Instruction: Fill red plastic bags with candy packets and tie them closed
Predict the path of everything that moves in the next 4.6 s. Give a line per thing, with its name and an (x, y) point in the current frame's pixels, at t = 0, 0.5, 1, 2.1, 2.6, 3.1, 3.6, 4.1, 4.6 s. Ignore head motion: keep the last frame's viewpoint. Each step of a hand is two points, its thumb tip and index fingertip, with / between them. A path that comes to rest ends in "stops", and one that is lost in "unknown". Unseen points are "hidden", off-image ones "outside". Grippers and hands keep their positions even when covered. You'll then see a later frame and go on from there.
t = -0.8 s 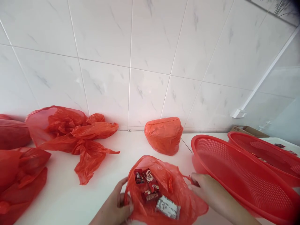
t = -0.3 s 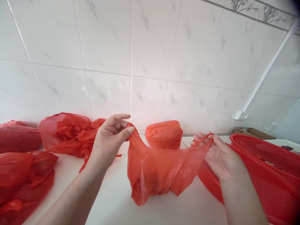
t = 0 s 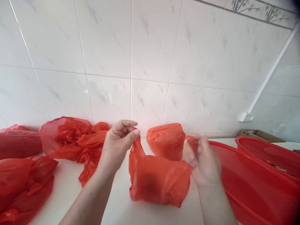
red plastic bag: (159, 178) (152, 183) (153, 178) (163, 193) (126, 193) (37, 200) stops
red plastic bag: (91, 166) (91, 166) (91, 166) (91, 166) (91, 166) (91, 166) (137, 170) (145, 166) (147, 173)
left hand: (140, 129)/(137, 126) (156, 163)/(159, 153) (149, 151)/(150, 152) (172, 197)/(176, 178) (117, 179)/(133, 173) (66, 172)/(77, 155) (136, 177)/(143, 174) (132, 176)/(139, 176) (140, 179)/(136, 163)
right hand: (201, 135)/(190, 139) (158, 145)/(156, 157) (158, 155)/(154, 148) (161, 155)/(158, 152) (161, 160)/(160, 158) (160, 160)/(159, 159) (167, 154)/(175, 144) (159, 156)/(157, 157) (166, 152)/(163, 156)

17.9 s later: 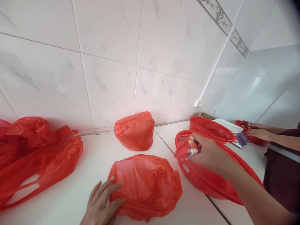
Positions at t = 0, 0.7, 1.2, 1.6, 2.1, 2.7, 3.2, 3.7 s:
red plastic bag: (145, 186) (139, 186) (143, 193) (140, 183) (140, 183) (135, 173) (132, 172) (132, 183)
handful of candy packets: (188, 148) (136, 181) (136, 181) (136, 181) (136, 181) hidden hidden hidden
left hand: (113, 204)/(123, 202) (107, 201)/(112, 182) (122, 176)/(116, 161) (112, 161)/(112, 148) (109, 169)/(112, 150) (104, 120)/(104, 113) (112, 137)/(110, 129) (131, 157)/(138, 146)
right hand: (190, 157)/(195, 151) (163, 187)/(158, 183) (156, 207)/(158, 188) (160, 211)/(158, 198) (167, 179)/(171, 169) (183, 130)/(181, 136) (170, 128)/(159, 129) (133, 146)/(134, 160)

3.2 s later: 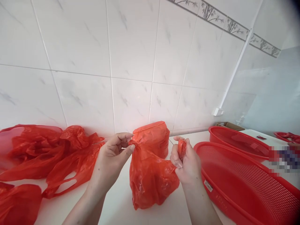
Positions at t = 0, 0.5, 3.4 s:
red plastic bag: (151, 177) (150, 189) outside
left hand: (134, 144)/(132, 137) (150, 163)/(155, 153) (42, 181)/(47, 162)
right hand: (186, 138)/(174, 139) (151, 153)/(152, 167) unknown

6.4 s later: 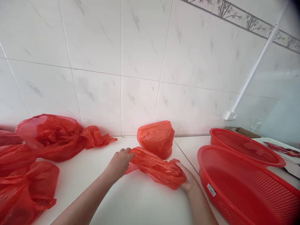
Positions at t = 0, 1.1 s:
left hand: (131, 165)/(138, 162) (150, 173)/(153, 179)
right hand: (173, 162)/(172, 163) (148, 181)/(147, 176)

